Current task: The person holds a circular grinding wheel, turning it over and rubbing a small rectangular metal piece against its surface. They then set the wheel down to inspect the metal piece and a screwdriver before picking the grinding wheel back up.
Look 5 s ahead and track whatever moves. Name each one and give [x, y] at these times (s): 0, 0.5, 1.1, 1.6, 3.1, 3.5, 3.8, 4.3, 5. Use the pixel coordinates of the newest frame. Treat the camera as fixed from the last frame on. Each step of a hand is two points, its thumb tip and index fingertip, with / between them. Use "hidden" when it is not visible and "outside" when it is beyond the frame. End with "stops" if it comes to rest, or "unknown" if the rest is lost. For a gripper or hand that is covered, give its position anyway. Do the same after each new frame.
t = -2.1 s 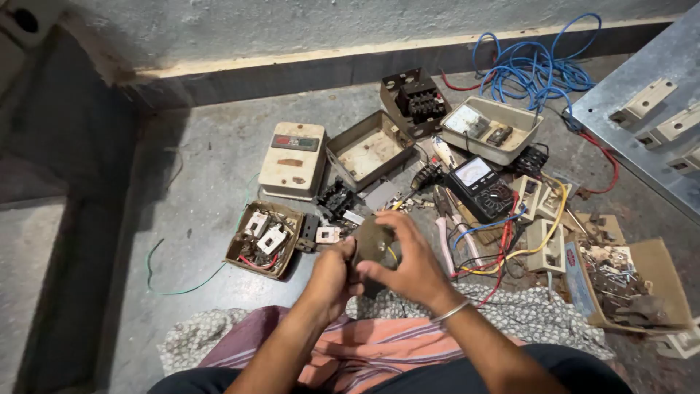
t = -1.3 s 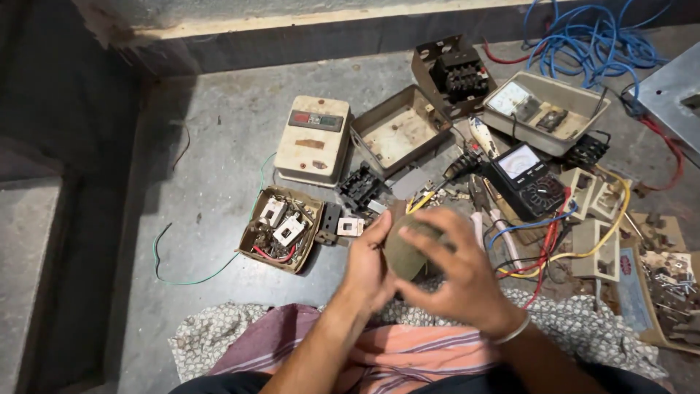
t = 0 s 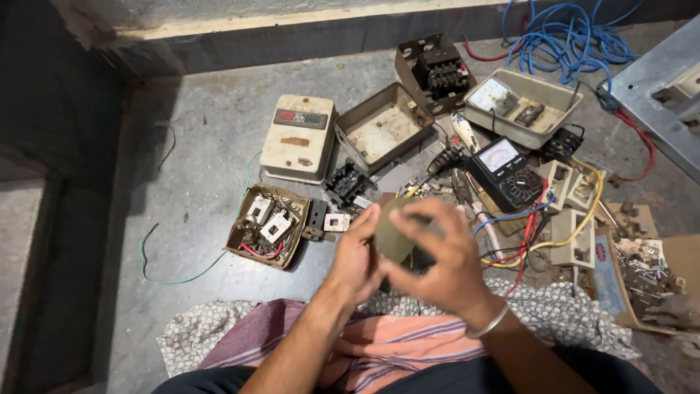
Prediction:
round grinding wheel: [398, 233] [400, 238] [408, 235] [396, 243] [417, 242] [411, 248] [415, 243] [455, 201] [437, 259]
small rectangular metal piece: [386, 201] hidden hidden hidden hidden hidden hidden [401, 245] [382, 252]
left hand: [373, 210]/[399, 206] [395, 228]/[402, 204] [393, 228]/[398, 202] [394, 227]/[399, 208] [393, 228]/[405, 209] [393, 229]/[402, 208] [391, 226]/[403, 210] [394, 225]/[414, 214] [378, 255]/[378, 247]
right hand: [388, 266]/[394, 217] [389, 272]/[394, 218] [393, 264]/[399, 213] [381, 281]/[389, 226] [399, 269]/[411, 213] [398, 277]/[406, 221] [398, 271]/[408, 217] [444, 222]/[453, 179] [428, 278]/[432, 243]

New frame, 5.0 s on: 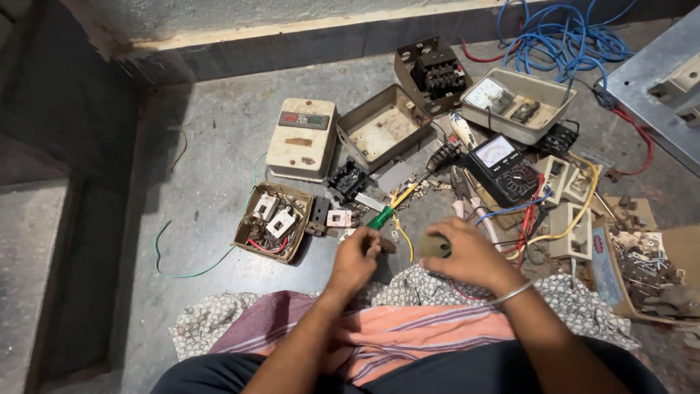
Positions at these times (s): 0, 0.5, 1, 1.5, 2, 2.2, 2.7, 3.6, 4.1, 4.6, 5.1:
round grinding wheel: [434, 248] [399, 265] [382, 267] [381, 261] [377, 265] [381, 260] [376, 265] [376, 260] [379, 260] [389, 251] [411, 241]
small rectangular metal piece: [382, 243] [373, 253] [365, 253] [362, 256] [360, 255] [362, 253] [360, 254] [359, 255] [361, 254] [370, 255] [379, 250]
left hand: [378, 247]/[378, 238] [369, 259]/[366, 250] [367, 260]/[366, 246] [368, 262]/[369, 247] [365, 261]/[369, 246] [367, 261]/[369, 246] [365, 261]/[369, 246] [365, 262]/[367, 249] [369, 262]/[367, 250] [374, 263]/[370, 250] [367, 263]/[368, 251]
right hand: [425, 266]/[430, 233] [395, 294]/[402, 250] [381, 295]/[379, 257] [384, 284]/[380, 254] [379, 291]/[375, 265] [385, 285]/[380, 256] [378, 288]/[373, 259] [379, 283]/[372, 254] [383, 284]/[375, 255] [388, 270]/[390, 243] [407, 258]/[412, 228]

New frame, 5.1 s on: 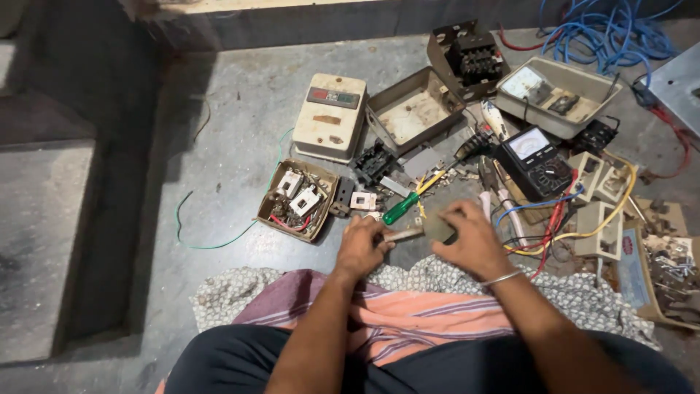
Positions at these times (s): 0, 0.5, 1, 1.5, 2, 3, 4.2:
round grinding wheel: [440, 228] [416, 243] [409, 243] [410, 240] [409, 239] [405, 249] [413, 236]
small rectangular metal piece: [404, 234] [391, 232] stops
right hand: [434, 244]/[441, 214] [409, 267]/[417, 223] [406, 265]/[407, 234] [405, 262]/[412, 230] [403, 262]/[409, 228] [406, 273]/[406, 246] [407, 252]/[414, 230]

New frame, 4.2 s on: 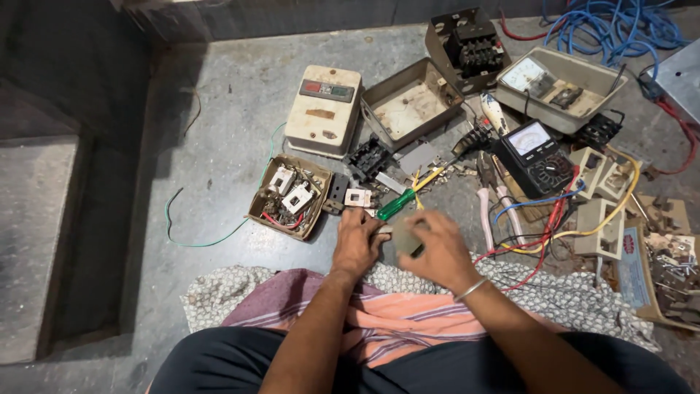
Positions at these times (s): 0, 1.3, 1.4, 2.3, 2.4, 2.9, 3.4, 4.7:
round grinding wheel: [408, 238] [397, 253] [409, 234] [405, 246] [409, 241] [401, 247] [433, 228] [401, 243]
right hand: [402, 254]/[409, 231] [397, 276]/[395, 247] [401, 251]/[407, 220] [402, 266]/[402, 242] [404, 256]/[408, 234] [401, 268]/[402, 240] [413, 241]/[439, 198] [392, 263]/[411, 222]

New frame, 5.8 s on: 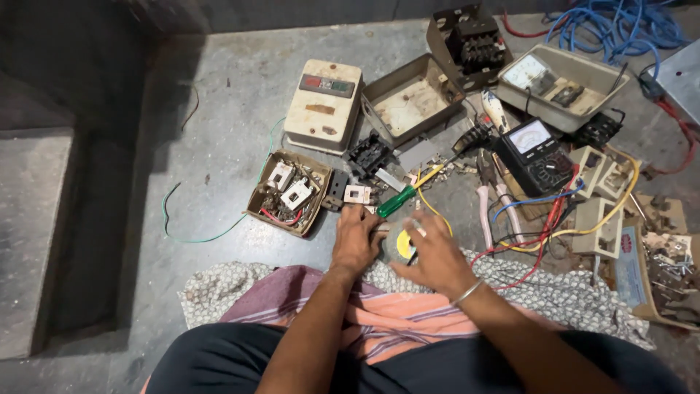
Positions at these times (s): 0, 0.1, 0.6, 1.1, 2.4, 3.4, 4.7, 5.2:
right hand: [393, 266]/[407, 221] [393, 255]/[412, 215] [394, 255]/[413, 216] [394, 250]/[413, 214] [396, 265]/[407, 230] [390, 258]/[405, 222] [393, 265]/[404, 223] [397, 273]/[402, 228]

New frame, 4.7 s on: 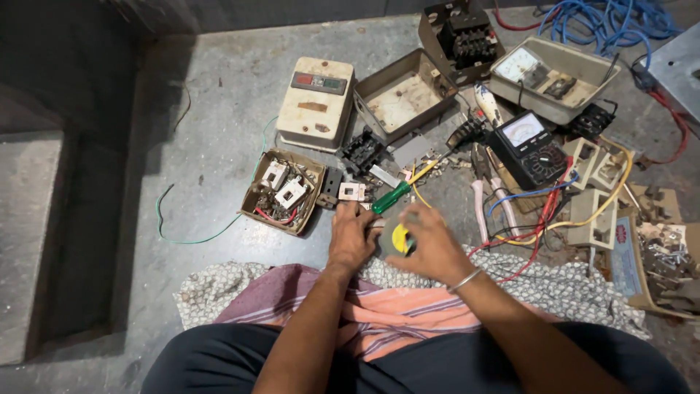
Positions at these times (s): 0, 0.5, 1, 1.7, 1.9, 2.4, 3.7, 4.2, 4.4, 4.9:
round grinding wheel: [400, 239] [401, 243] [401, 242] [396, 247] [422, 218] [468, 208] [472, 279] [481, 267] [485, 248] [472, 234]
small rectangular metal piece: [378, 223] [379, 224] [378, 224] [379, 224] [385, 223] [406, 208] [413, 230] [426, 217] [404, 203] [390, 205]
left hand: [379, 230]/[378, 220] [380, 232]/[378, 221] [379, 231]/[378, 220] [380, 232]/[378, 220] [383, 231]/[378, 221] [400, 217]/[394, 217] [371, 164]/[403, 209] [390, 202]/[442, 211] [375, 191]/[435, 193] [364, 187]/[411, 189]
right hand: [389, 261]/[399, 219] [393, 269]/[398, 224] [393, 266]/[399, 222] [388, 272]/[392, 227] [405, 236]/[423, 198] [488, 201]/[451, 185] [432, 246]/[428, 226] [446, 233]/[441, 207] [487, 190]/[478, 175] [438, 243]/[489, 189]

